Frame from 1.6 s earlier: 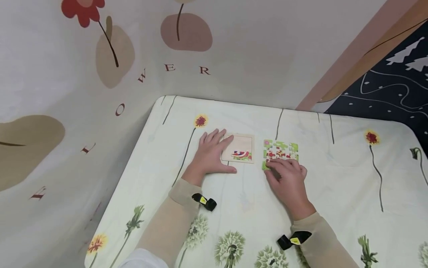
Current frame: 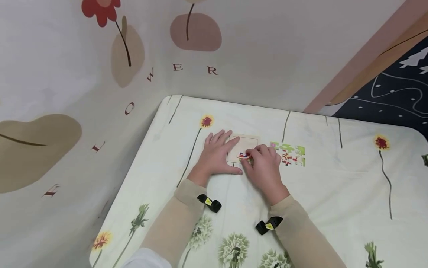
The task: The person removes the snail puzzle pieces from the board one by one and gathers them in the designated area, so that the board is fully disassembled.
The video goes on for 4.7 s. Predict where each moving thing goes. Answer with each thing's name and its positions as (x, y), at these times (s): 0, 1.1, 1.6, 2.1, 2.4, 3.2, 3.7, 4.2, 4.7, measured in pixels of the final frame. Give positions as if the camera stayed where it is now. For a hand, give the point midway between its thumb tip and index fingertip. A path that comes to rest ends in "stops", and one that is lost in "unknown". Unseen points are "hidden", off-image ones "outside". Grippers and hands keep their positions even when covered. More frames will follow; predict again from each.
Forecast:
red, white and purple puzzle piece: (243, 156) (243, 157) (243, 156) (243, 156) (244, 156) (251, 155) (274, 162) (284, 166) (286, 170)
right hand: (238, 156) (238, 157) (238, 157) (238, 157) (238, 157) (246, 158) (268, 165) (282, 170) (284, 176)

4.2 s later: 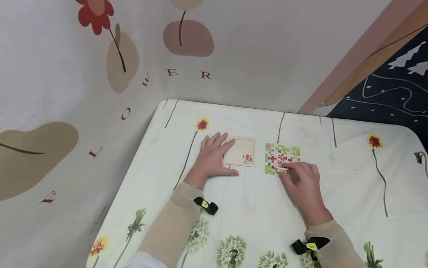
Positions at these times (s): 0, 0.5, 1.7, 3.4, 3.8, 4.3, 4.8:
green and red corner puzzle piece: (248, 159) (248, 159) (248, 159) (246, 160) (246, 160) (249, 159) (262, 158)
right hand: (278, 171) (280, 176) (280, 176) (236, 161) (237, 160) (241, 160) (256, 158)

